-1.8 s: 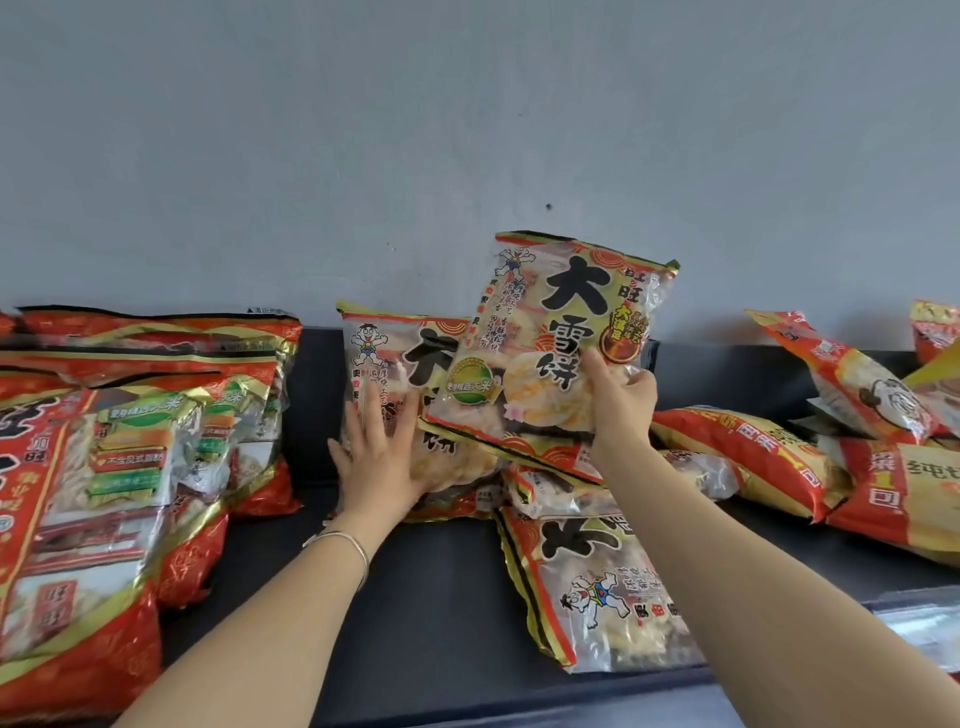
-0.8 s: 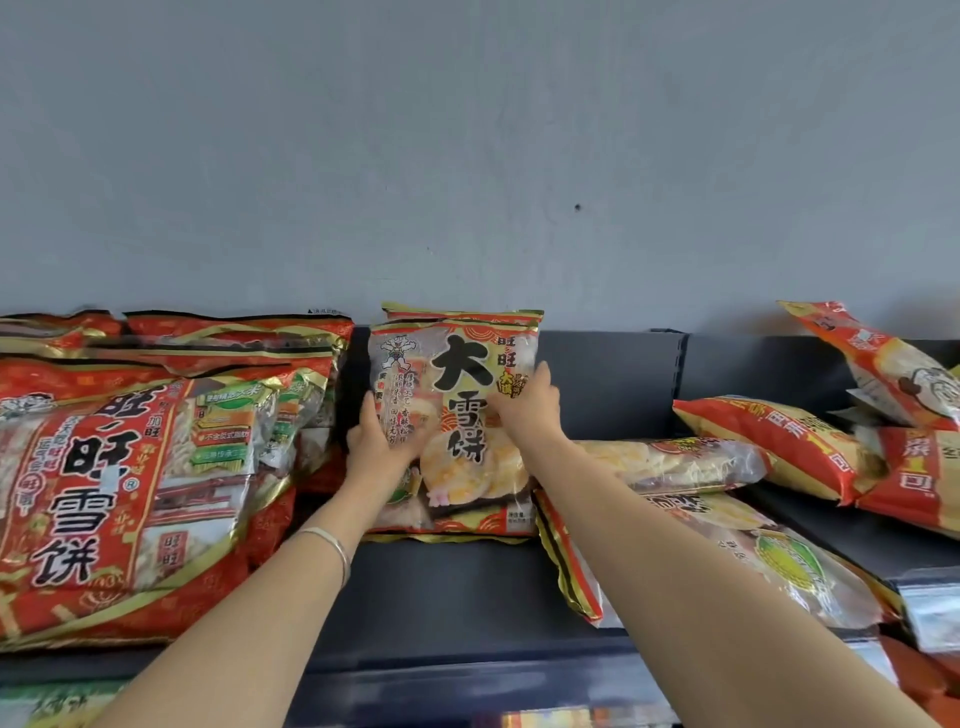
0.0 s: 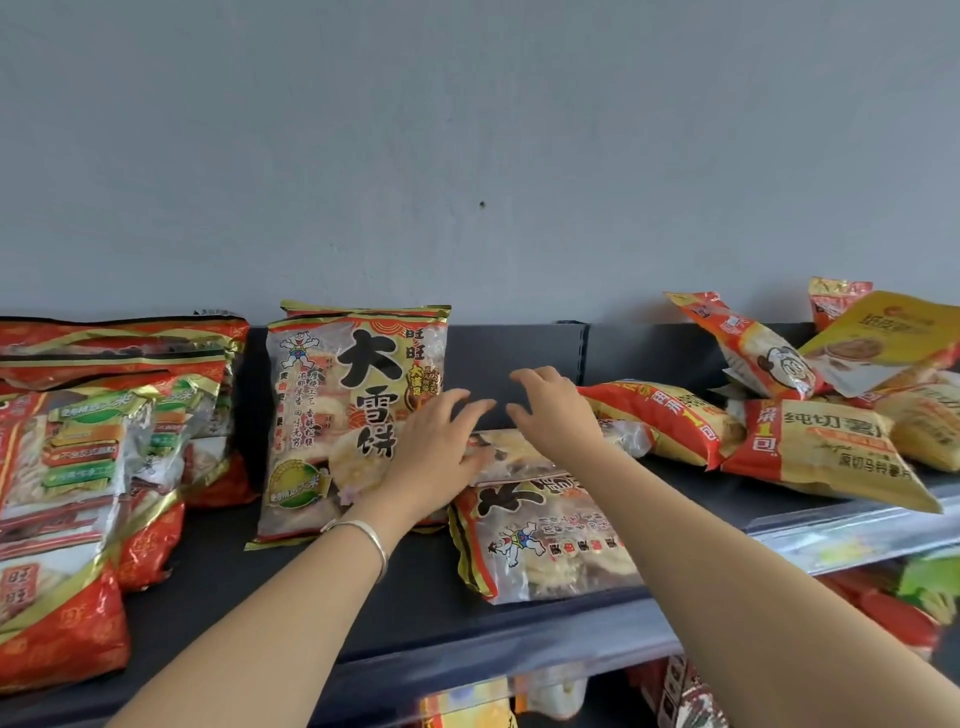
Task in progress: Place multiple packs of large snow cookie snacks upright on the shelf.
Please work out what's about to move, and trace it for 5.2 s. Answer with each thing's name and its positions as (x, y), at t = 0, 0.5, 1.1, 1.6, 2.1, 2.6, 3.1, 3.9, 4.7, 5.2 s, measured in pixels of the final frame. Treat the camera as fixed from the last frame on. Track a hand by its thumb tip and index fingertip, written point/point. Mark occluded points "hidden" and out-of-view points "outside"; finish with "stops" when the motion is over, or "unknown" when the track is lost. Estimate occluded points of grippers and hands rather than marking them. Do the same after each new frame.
large snow cookie pack: (525, 449) (575, 447) (582, 433) (592, 386) (603, 361) (486, 334) (369, 405) (352, 437) (330, 438) (330, 438)
large snow cookie pack: (552, 536) (552, 536) (552, 536) (552, 536) (552, 536) (552, 536) (552, 536) (552, 536) (581, 531) (576, 524)
left hand: (490, 438)/(488, 389) (547, 469)/(536, 425) (545, 455)/(528, 424) (511, 395)/(490, 382) (533, 379)/(505, 370) (420, 389)/(386, 361) (279, 453)/(181, 414) (368, 494)/(354, 425) (525, 502)/(488, 486) (534, 496)/(504, 485)
right hand: (506, 401)/(511, 367) (575, 448)/(562, 429) (554, 396)/(585, 433) (612, 367)/(635, 362) (633, 376)/(636, 378) (524, 351)/(532, 369) (427, 367)/(455, 351) (443, 383)/(465, 369) (617, 489)/(617, 499) (622, 482)/(601, 484)

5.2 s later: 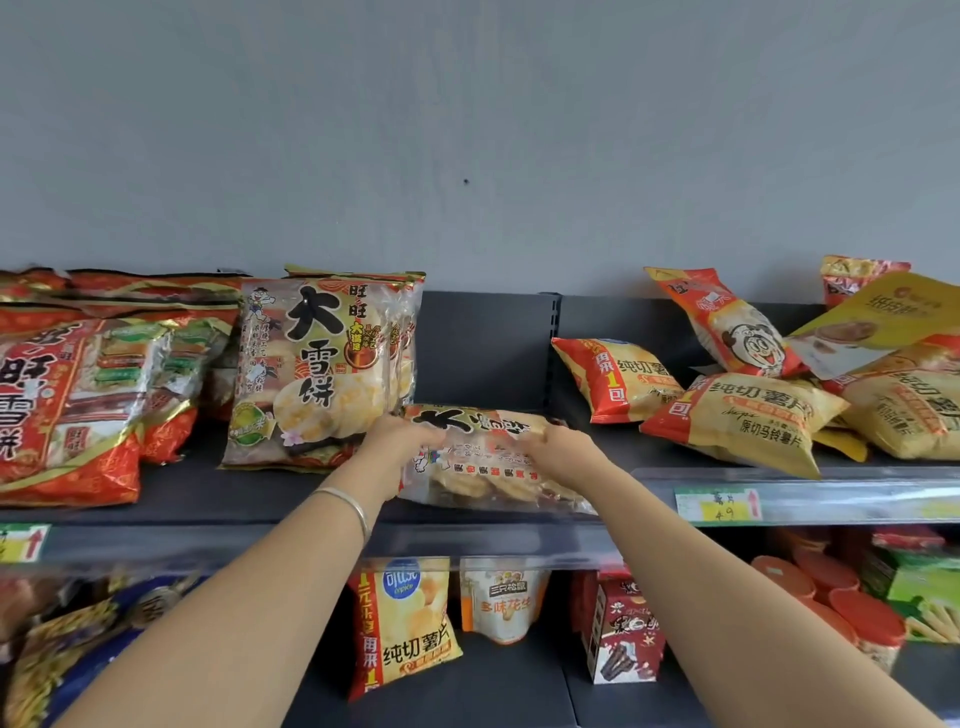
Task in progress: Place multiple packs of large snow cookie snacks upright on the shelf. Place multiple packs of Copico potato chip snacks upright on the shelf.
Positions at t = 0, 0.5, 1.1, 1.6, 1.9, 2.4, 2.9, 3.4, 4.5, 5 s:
large snow cookie pack: (483, 458) (497, 426) (442, 370) (313, 382) (322, 389) (304, 400) stops
yellow and red Copico chip bag: (618, 380) (618, 380) (618, 380) (618, 380) (618, 380) (618, 380) (618, 380) (634, 381) (614, 343) (605, 344)
left hand: (446, 429)/(432, 421) (490, 369)/(442, 388) (379, 293)/(367, 288) (262, 367)/(187, 317) (270, 402)/(235, 349) (431, 424)/(446, 393) (606, 394)/(614, 366) (620, 359)/(615, 337) (629, 332)/(588, 304) (616, 335)/(584, 304)
right hand: (535, 429)/(528, 433) (530, 413)/(534, 431) (495, 338)/(516, 340) (324, 368)/(365, 366) (328, 389)/(374, 385) (458, 406)/(469, 387) (639, 376)/(635, 358) (678, 353)/(673, 333) (637, 329)/(663, 284) (635, 338)/(644, 294)

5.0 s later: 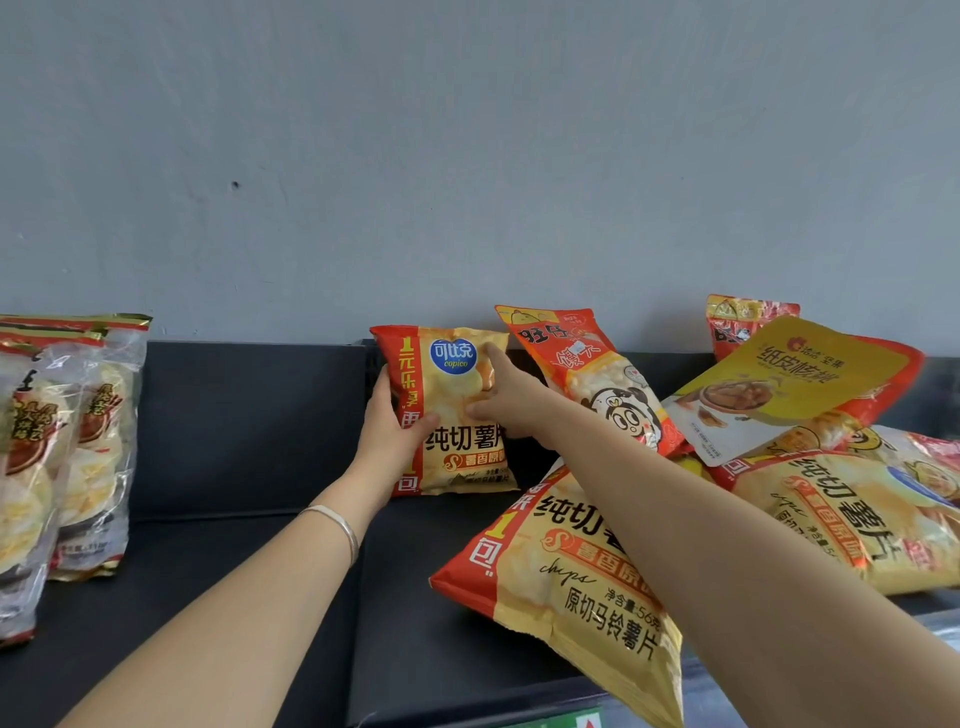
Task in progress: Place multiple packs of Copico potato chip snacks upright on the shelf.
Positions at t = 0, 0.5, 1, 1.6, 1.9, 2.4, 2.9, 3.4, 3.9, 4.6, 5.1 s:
yellow and red Copico chip bag: (446, 410) (451, 407) (440, 347) stops
yellow and red Copico chip bag: (578, 578) (578, 578) (586, 567) (559, 564) (523, 568) (461, 463) (439, 440) (432, 454) (446, 451) stops
left hand: (441, 404)/(404, 359) (467, 377)/(464, 350) (576, 466)/(553, 489) (578, 491)/(548, 521) (532, 484)/(517, 506) (437, 452)/(378, 393) (455, 480)/(375, 405) (511, 471)/(513, 436) (639, 469)/(619, 421) (791, 460)/(766, 424) (817, 504)/(741, 460)
right hand: (466, 409)/(485, 344) (514, 383)/(512, 374) (582, 409)/(568, 413) (627, 456)/(618, 447) (630, 460)/(642, 447) (480, 471)/(507, 447) (489, 455)/(504, 413) (536, 480)/(541, 438) (643, 445)/(640, 407) (857, 406)/(851, 391) (898, 468)/(901, 477)

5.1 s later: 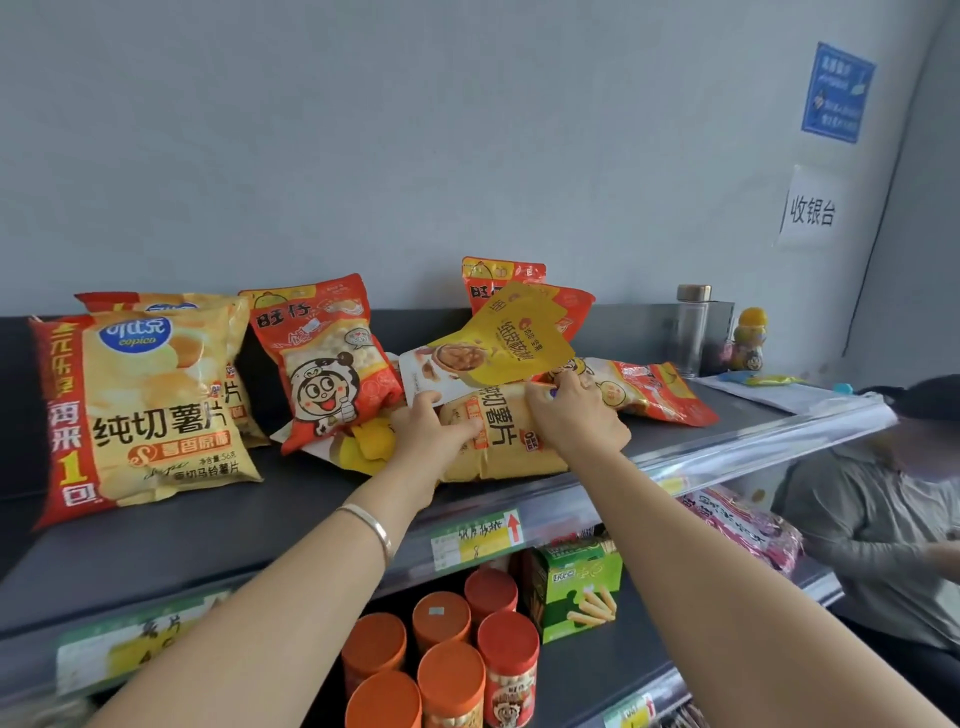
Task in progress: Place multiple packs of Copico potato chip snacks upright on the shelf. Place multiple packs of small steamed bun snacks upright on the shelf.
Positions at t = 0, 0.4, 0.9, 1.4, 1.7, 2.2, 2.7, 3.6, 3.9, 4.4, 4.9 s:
yellow and red Copico chip bag: (513, 431) (516, 439) (546, 423) (500, 402) (400, 336) (211, 368) (118, 427) (114, 452) stops
red small steamed bun snack pack: (322, 362) (322, 362) (322, 362) (322, 362) (322, 362) (322, 362) (322, 362) (322, 362) (322, 362) (340, 348) (343, 342)
left hand: (480, 415)/(443, 390) (503, 417)/(462, 408) (543, 415)/(510, 393) (484, 409)/(420, 363) (394, 369)/(279, 352) (120, 405)/outside (48, 441)/outside (309, 422)/(313, 375) (412, 386)/(406, 349) (376, 393)/(341, 357) (375, 366)/(309, 345)
right hand: (536, 381)/(557, 390) (557, 374)/(565, 379) (594, 361)/(587, 378) (532, 377)/(538, 358) (460, 341)/(508, 318) (192, 415)/(262, 371) (140, 431)/(182, 427) (324, 357)/(321, 348) (422, 364)/(423, 358) (417, 393)/(413, 380) (368, 352)/(376, 361)

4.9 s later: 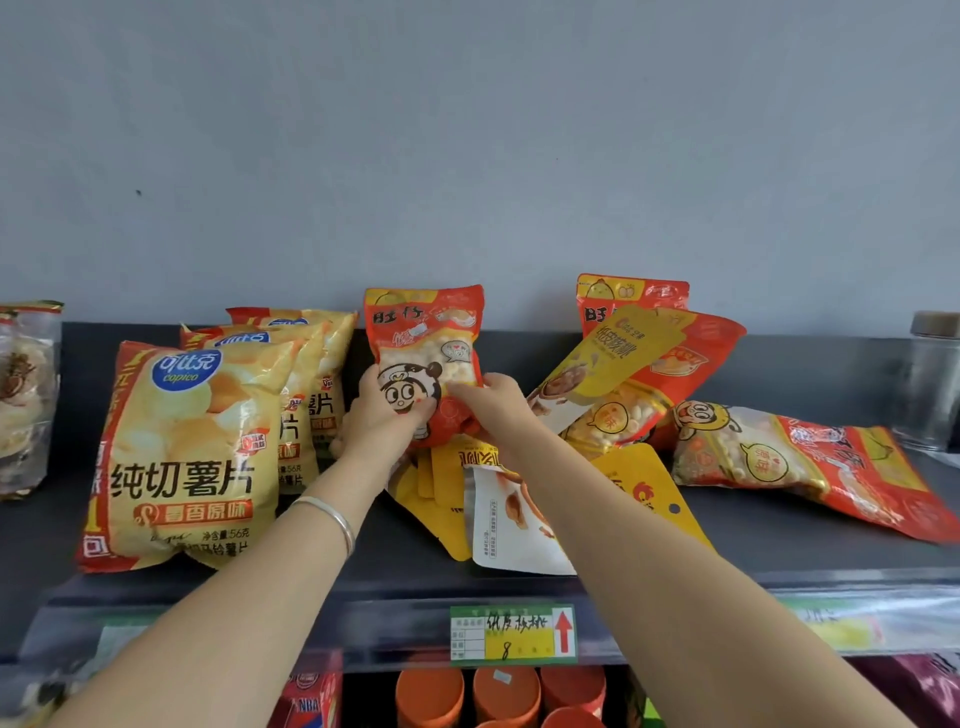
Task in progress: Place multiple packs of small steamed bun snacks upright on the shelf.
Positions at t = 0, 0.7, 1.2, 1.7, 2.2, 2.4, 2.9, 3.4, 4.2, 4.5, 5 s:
red small steamed bun snack pack: (425, 365) (737, 298) (828, 419) (834, 463) (821, 462) stops
yellow and white walnut pouch: (607, 365) (607, 365) (607, 365) (607, 365) (607, 365) (607, 365) (607, 365) (590, 373) (547, 346) (553, 354) (537, 349)
yellow and white walnut pouch: (458, 468) (458, 468) (458, 468) (458, 468) (458, 468) (458, 468) (458, 468) (470, 436) (474, 445) (483, 450) (479, 471)
left hand: (447, 394)/(394, 365) (696, 395)/(682, 294) (812, 524)/(822, 428) (776, 470)/(753, 417) (500, 434)/(485, 394) (450, 447)/(416, 414) (468, 447)/(431, 409) (475, 424)/(452, 385) (492, 428)/(449, 407) (488, 433)/(435, 419) (436, 444)/(369, 424)
right hand: (442, 378)/(456, 387) (756, 347)/(767, 358) (885, 440)/(909, 426) (801, 442)/(792, 407) (545, 437)/(537, 404) (505, 444)/(506, 415) (564, 405)/(587, 409) (575, 392)/(601, 392) (586, 370)/(583, 353) (592, 363)/(578, 347) (572, 352)/(548, 343)

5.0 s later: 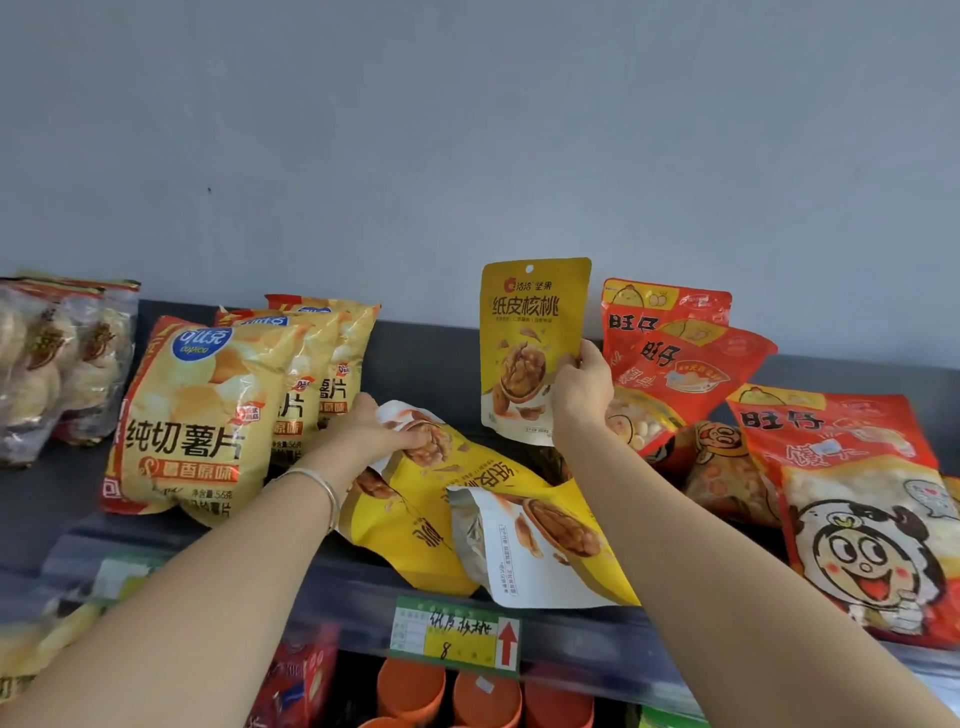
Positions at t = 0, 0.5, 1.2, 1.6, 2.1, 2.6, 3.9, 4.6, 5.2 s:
yellow and white walnut pouch: (552, 543) (552, 543) (552, 543) (552, 543) (582, 546) (495, 429) (469, 373) (461, 372) (461, 372)
yellow and white walnut pouch: (533, 350) (472, 366) (456, 360) (452, 346) (452, 346) (452, 346) (452, 346) hidden hidden
yellow and white walnut pouch: (447, 465) (413, 453) (413, 453) (413, 453) (413, 453) (413, 453) (413, 453) (413, 453) (429, 486)
left hand: (431, 438)/(375, 412) (444, 400)/(420, 346) (452, 377)/(437, 336) (518, 419)/(516, 421) (569, 507)/(548, 506) (478, 367)/(485, 360) (439, 414)/(409, 430) (431, 409)/(413, 409) (369, 421)/(377, 386)
right hand: (578, 358)/(554, 347) (515, 387)/(501, 366) (517, 373)/(536, 366) (533, 369)/(526, 367) (587, 421)/(573, 422) (591, 369)/(603, 352) (508, 416)/(495, 402) (503, 410)/(514, 389) (440, 476)/(465, 442)

